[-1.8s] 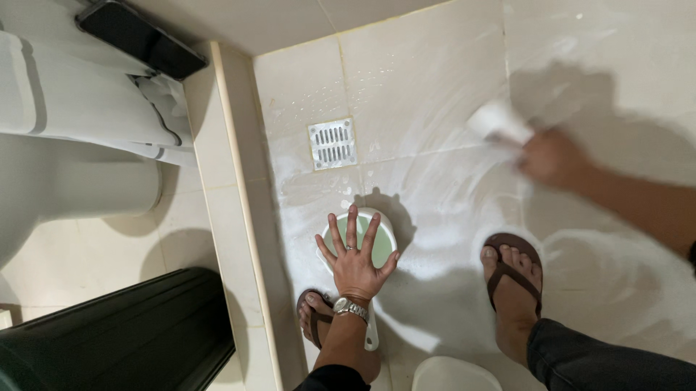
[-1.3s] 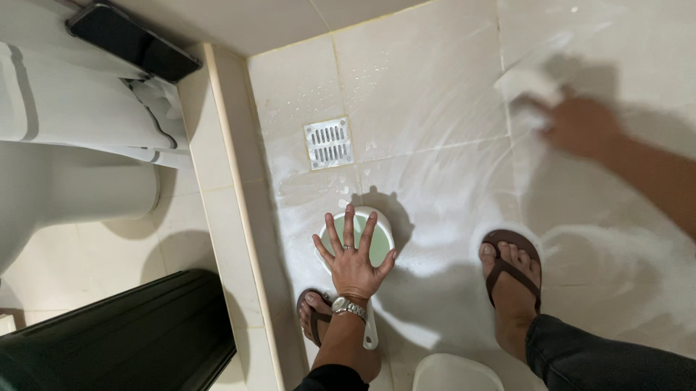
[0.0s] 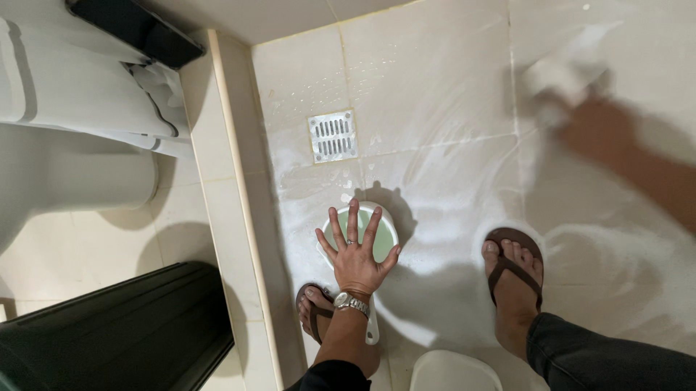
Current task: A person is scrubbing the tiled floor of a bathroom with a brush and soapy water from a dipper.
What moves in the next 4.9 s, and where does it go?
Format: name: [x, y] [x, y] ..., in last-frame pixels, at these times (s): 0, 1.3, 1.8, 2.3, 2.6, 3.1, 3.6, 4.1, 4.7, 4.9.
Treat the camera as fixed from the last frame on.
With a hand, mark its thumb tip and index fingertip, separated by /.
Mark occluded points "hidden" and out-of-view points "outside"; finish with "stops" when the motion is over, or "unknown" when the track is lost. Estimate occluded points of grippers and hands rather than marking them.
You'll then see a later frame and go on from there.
white scrub brush: [557, 83] [619, 119] [445, 197] [688, 39] [568, 53] [514, 42] [539, 170] outside outside [628, 195]
white plastic dipper: [361, 236] [363, 233] [362, 232] [365, 231] [365, 231] [364, 233] [363, 233] [363, 240] [390, 280] [389, 282]
left hand: [400, 246]/[379, 209] [398, 245]/[378, 209] [397, 244]/[377, 208] [399, 243]/[380, 208] [399, 245]/[379, 210] [397, 246]/[377, 210] [397, 244]/[375, 207] [394, 243]/[368, 209] [430, 291]/[402, 247] [428, 290]/[401, 250]
right hand: [553, 118]/[545, 101] [593, 156]/[600, 129] [442, 212]/[433, 175] [641, 83]/[662, 52] [558, 101]/[548, 74] [526, 79]/[527, 77] [535, 206]/[528, 183] [661, 237]/[689, 211] [628, 229]/[665, 207] [583, 218]/[607, 192]

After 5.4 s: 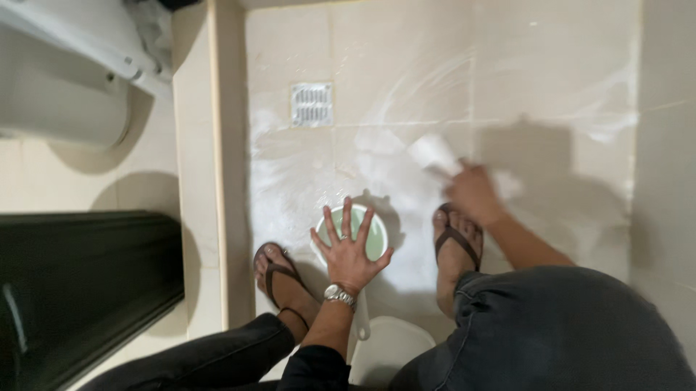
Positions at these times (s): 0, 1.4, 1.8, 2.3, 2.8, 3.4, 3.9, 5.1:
white scrub brush: [437, 157] [328, 146] [444, 75] [433, 154] [436, 158] [487, 138] [354, 160] [378, 175]
white plastic dipper: [351, 236] [346, 229] [346, 233] [341, 226] [365, 228] [429, 246] [427, 250] [484, 210]
left hand: [390, 249]/[371, 207] [388, 237]/[362, 198] [386, 239]/[361, 201] [384, 234]/[360, 197] [406, 242]/[386, 201] [449, 246]/[445, 211] [399, 163]/[359, 139] [377, 192]/[395, 161]
right hand: [444, 192]/[446, 193] [351, 160]/[344, 153] [433, 117]/[429, 90] [433, 192]/[422, 155] [452, 151]/[432, 125] [466, 165]/[473, 133] [398, 209]/[395, 181] [447, 215]/[468, 175]

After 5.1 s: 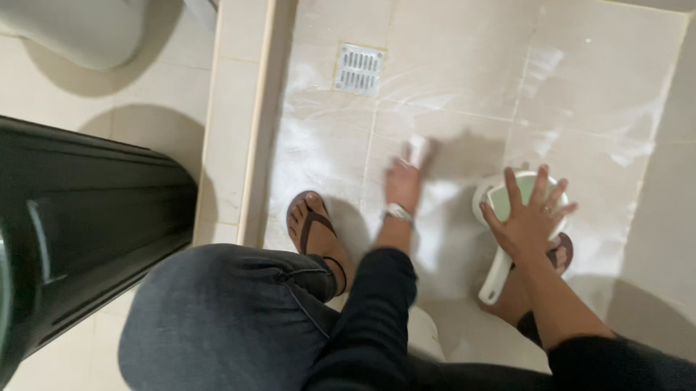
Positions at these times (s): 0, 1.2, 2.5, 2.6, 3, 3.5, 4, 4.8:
white scrub brush: [413, 155] [286, 112] [451, 203] [411, 163] [385, 145] [334, 138] [462, 191] [462, 226]
white plastic dipper: [520, 205] [524, 187] [540, 195] [541, 193] [545, 192] [548, 195] [547, 190] [544, 190]
left hand: [404, 173]/[432, 145] [303, 135]/[287, 92] [427, 221]/[465, 196] [403, 188]/[427, 154] [384, 174]/[386, 128] [349, 149]/[324, 136] [437, 204]/[472, 183] [433, 232]/[471, 224]
right hand: [483, 205]/[508, 170] [488, 191]/[522, 157] [489, 198]/[526, 160] [490, 197]/[527, 160] [495, 196]/[532, 158] [497, 196]/[532, 159] [497, 191]/[531, 155] [496, 190]/[529, 155]

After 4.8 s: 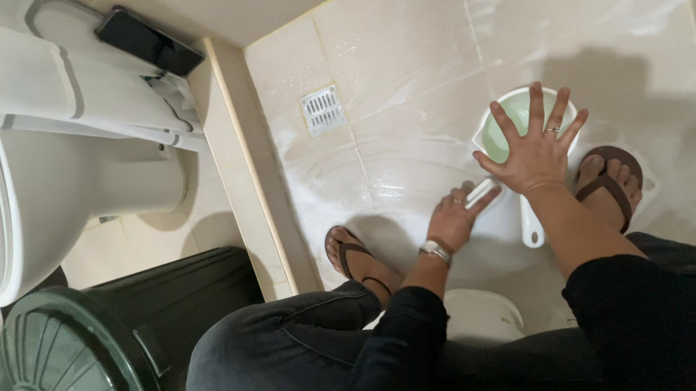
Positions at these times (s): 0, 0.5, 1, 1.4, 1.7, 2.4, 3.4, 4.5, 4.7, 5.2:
white scrub brush: [481, 194] [345, 188] [451, 178] [349, 182] [476, 179] [369, 171] [342, 183] [329, 180] [423, 164] [336, 176]
left hand: [460, 211]/[490, 188] [361, 211]/[353, 186] [449, 204]/[465, 177] [348, 184]/[354, 185] [468, 200]/[489, 169] [370, 194]/[357, 169] [355, 181]/[334, 188] [342, 184]/[316, 184] [424, 180]/[411, 161] [351, 189]/[332, 179]

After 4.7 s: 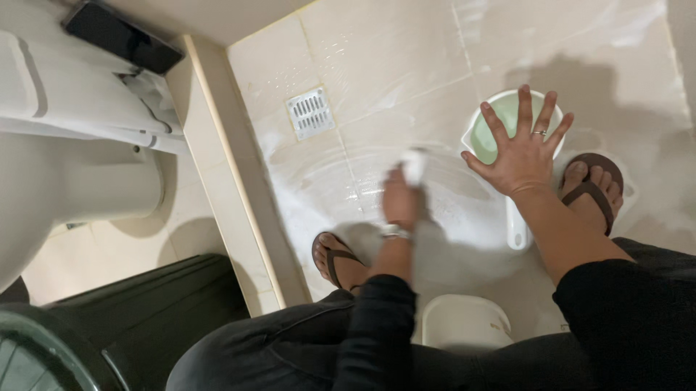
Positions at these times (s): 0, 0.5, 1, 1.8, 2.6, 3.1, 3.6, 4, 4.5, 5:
white scrub brush: [412, 169] [323, 181] [453, 175] [424, 129] [359, 151] [338, 176] [462, 194] [327, 188] [474, 196] [347, 179]
left hand: [414, 186]/[401, 167] [339, 194]/[319, 184] [441, 194]/[438, 166] [409, 141]/[406, 122] [368, 162]/[347, 151] [349, 187]/[331, 180] [448, 211]/[446, 182] [347, 191]/[318, 191] [466, 209]/[468, 180] [357, 188]/[336, 181]

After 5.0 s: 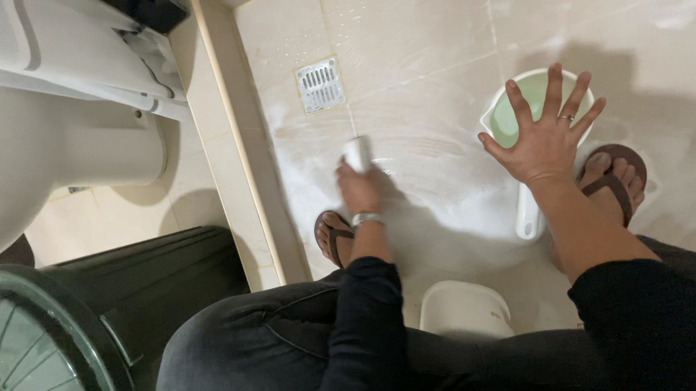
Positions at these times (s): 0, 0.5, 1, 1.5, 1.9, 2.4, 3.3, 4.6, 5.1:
white scrub brush: [358, 156] [439, 143] [378, 145] [475, 171] [326, 167] [492, 174] [495, 178] [345, 142] [465, 145]
left hand: [369, 167]/[346, 158] [439, 166]/[425, 139] [392, 158]/[368, 146] [469, 187]/[467, 161] [332, 159]/[318, 170] [479, 189]/[481, 156] [479, 189]/[491, 154] [356, 151]/[343, 157] [469, 159]/[452, 156]

